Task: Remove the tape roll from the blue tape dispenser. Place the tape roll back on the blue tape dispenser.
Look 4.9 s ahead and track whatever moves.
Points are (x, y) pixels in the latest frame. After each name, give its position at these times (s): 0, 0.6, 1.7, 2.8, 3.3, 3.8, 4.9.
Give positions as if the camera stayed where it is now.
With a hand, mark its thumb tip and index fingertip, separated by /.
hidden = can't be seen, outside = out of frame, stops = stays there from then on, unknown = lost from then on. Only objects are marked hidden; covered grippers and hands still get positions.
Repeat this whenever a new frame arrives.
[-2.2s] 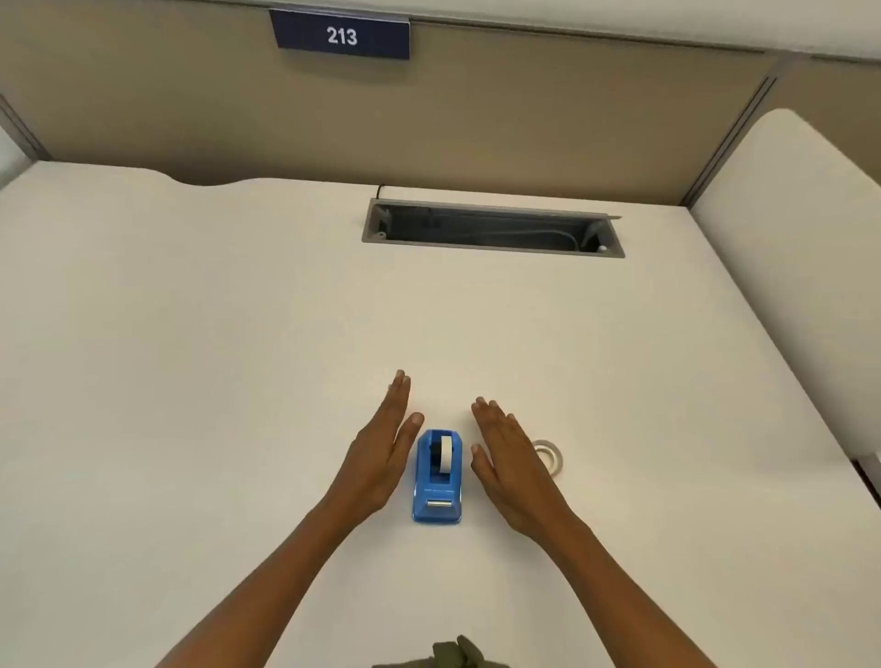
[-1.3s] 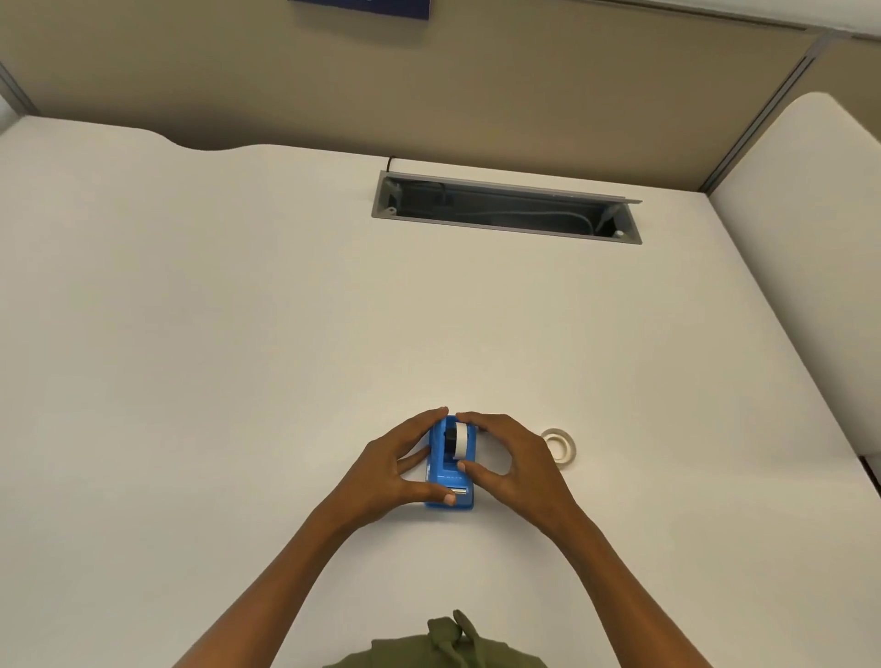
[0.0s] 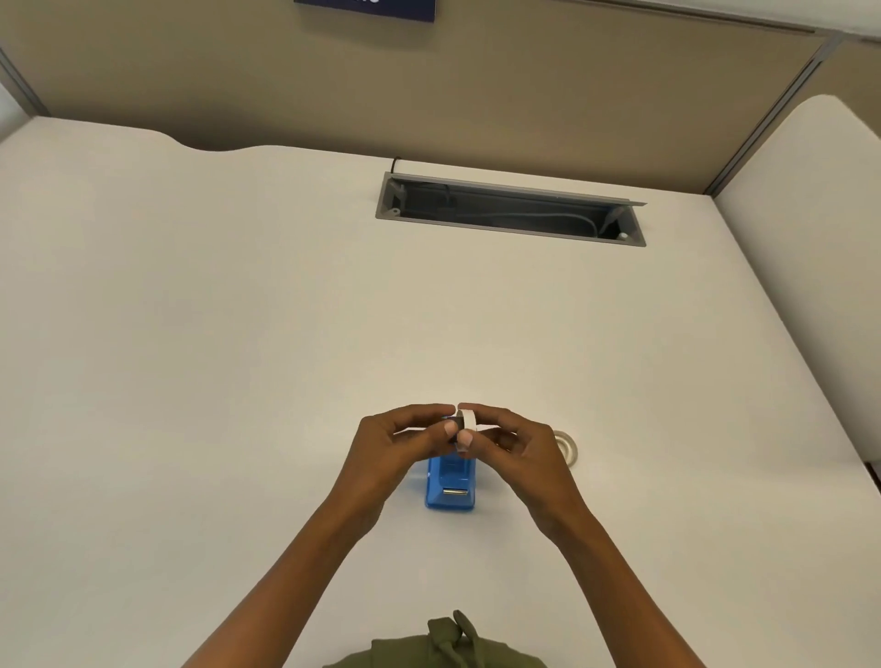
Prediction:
small white tape roll: (468, 420) (475, 430) (467, 368) stops
clear tape roll: (564, 448) (564, 448) (564, 448) hidden (542, 448) (490, 441) (468, 441)
black tape spindle: (457, 421) (462, 426) (441, 421) (446, 425) (453, 435) (473, 439) (456, 440)
left hand: (455, 426)/(457, 410) (462, 430)/(468, 418) (432, 421)/(437, 410) (438, 426)/(442, 414) (448, 432)/(447, 409) (471, 445)/(475, 419) (452, 445)/(453, 426)
right hand: (459, 431)/(459, 404) (472, 432)/(465, 415) (457, 385)/(472, 354) (529, 474)/(519, 438) (537, 466)/(527, 423) (493, 444)/(484, 409) (459, 466)/(463, 413)

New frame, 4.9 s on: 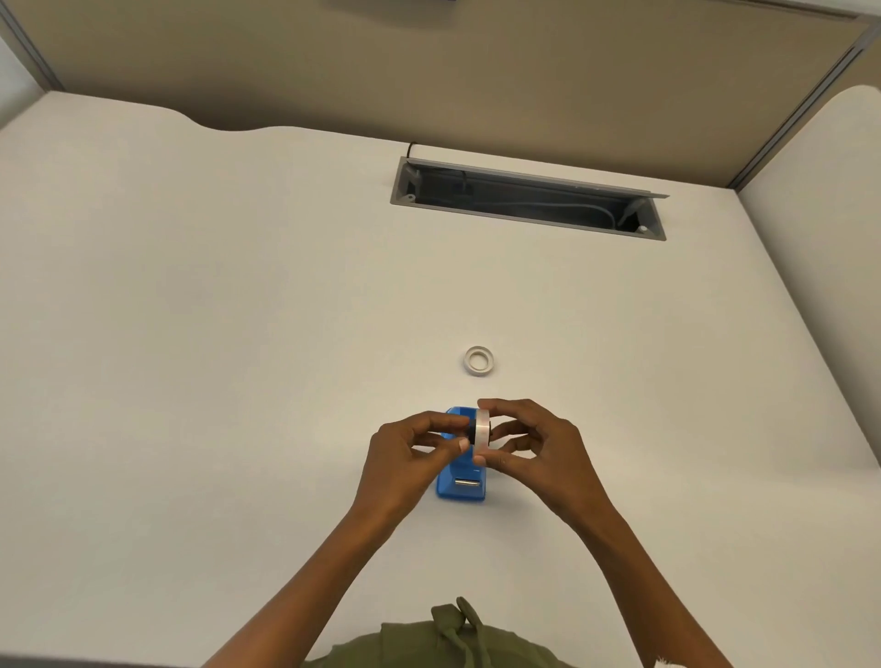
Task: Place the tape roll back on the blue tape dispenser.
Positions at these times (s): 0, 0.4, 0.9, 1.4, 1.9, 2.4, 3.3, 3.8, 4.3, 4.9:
right hand: (472, 457)/(477, 404) (462, 446)/(468, 396) (459, 445)/(466, 400) (465, 441)/(474, 389) (487, 445)/(476, 422) (469, 436)/(468, 413) (484, 423)/(480, 407) (479, 427)/(470, 409) (483, 418)/(473, 404) (486, 428)/(473, 414)

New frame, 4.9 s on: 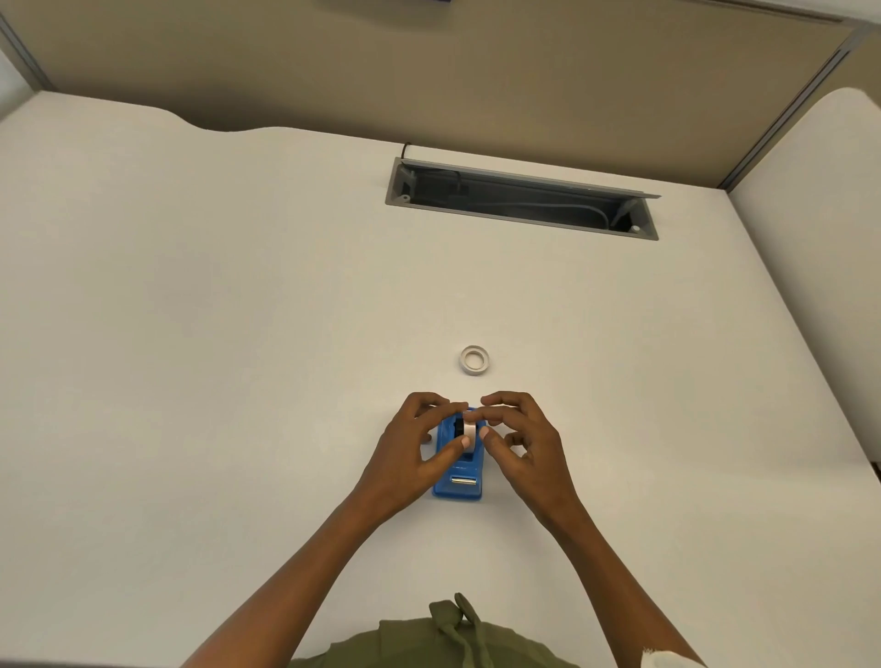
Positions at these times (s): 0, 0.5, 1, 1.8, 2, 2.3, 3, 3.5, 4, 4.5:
right hand: (483, 426)/(469, 413) (482, 424)/(473, 405) (479, 432)/(470, 417) (471, 422)/(474, 406) (472, 420)/(472, 407) (474, 411)/(473, 405) (469, 424)/(471, 407) (469, 411)/(469, 407) (469, 424)/(472, 407) (471, 413)/(471, 404)

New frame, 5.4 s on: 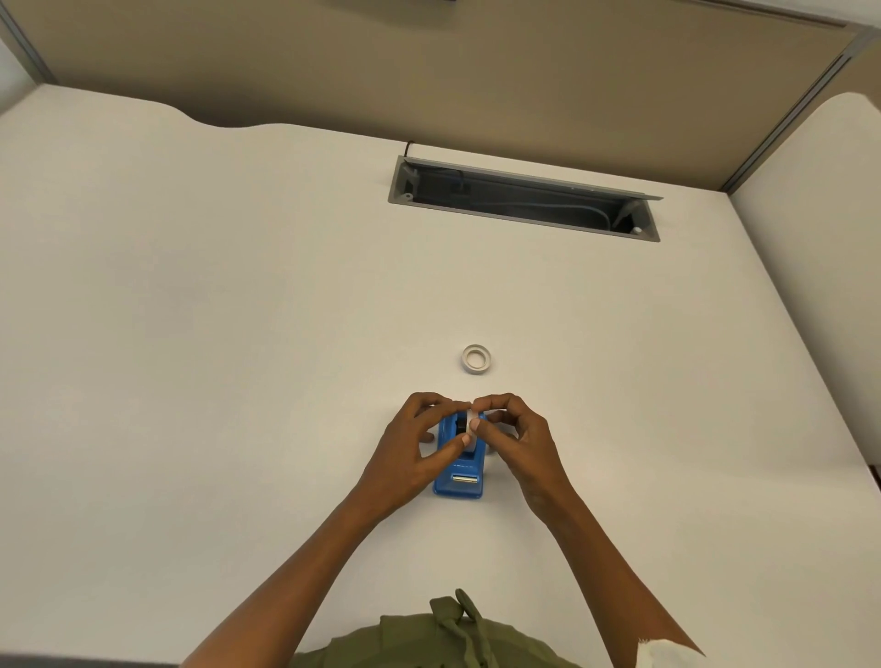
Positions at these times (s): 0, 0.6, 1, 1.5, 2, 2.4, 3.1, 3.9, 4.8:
left hand: (468, 433)/(470, 401) (468, 433)/(466, 402) (467, 433)/(466, 403) (468, 433)/(467, 402) (476, 504)/(462, 395) (483, 496)/(467, 397) (468, 429)/(476, 401) (472, 442)/(472, 406) (470, 450)/(476, 407)
right hand: (472, 419)/(474, 410) (466, 425)/(467, 405) (475, 414)/(473, 413) (471, 420)/(470, 415) (474, 419)/(476, 414) (477, 427)/(478, 423) (480, 427)/(475, 421) (487, 420)/(471, 445) (473, 432)/(473, 447)

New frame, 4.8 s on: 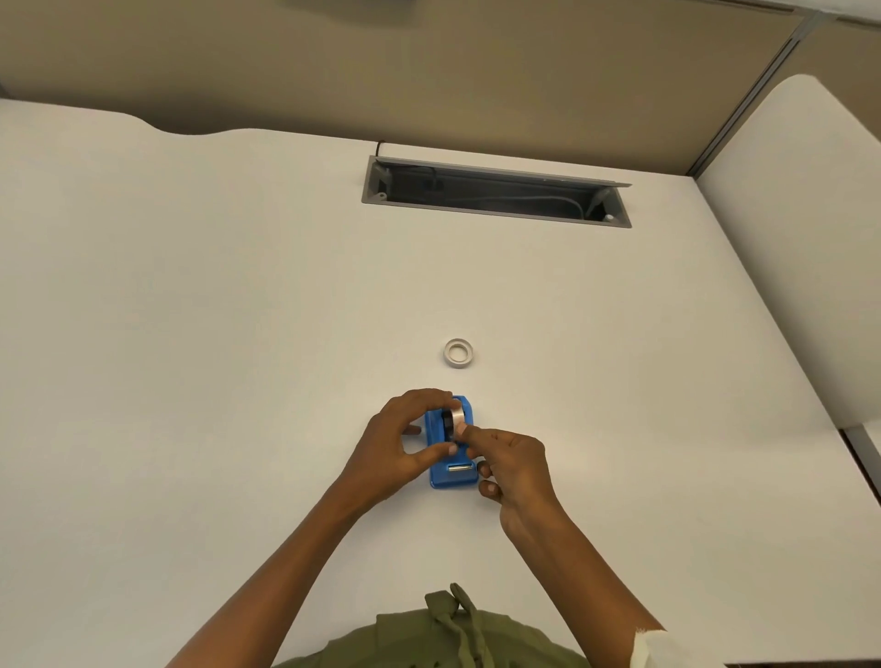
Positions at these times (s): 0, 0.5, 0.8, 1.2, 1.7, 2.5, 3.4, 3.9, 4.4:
left hand: (457, 442)/(460, 400) (463, 478)/(462, 404) (464, 482)/(461, 404) (460, 480)/(443, 387) (463, 480)/(440, 388) (458, 481)/(441, 390) (458, 481)/(439, 389) (457, 479)/(438, 387) (457, 486)/(432, 387)
right hand: (459, 424)/(459, 439) (459, 431)/(461, 443) (461, 436)/(462, 446) (462, 445)/(464, 451) (461, 461)/(470, 472) (455, 488)/(458, 494) (461, 489)/(461, 496) (459, 469)/(459, 482) (474, 481)/(475, 489)

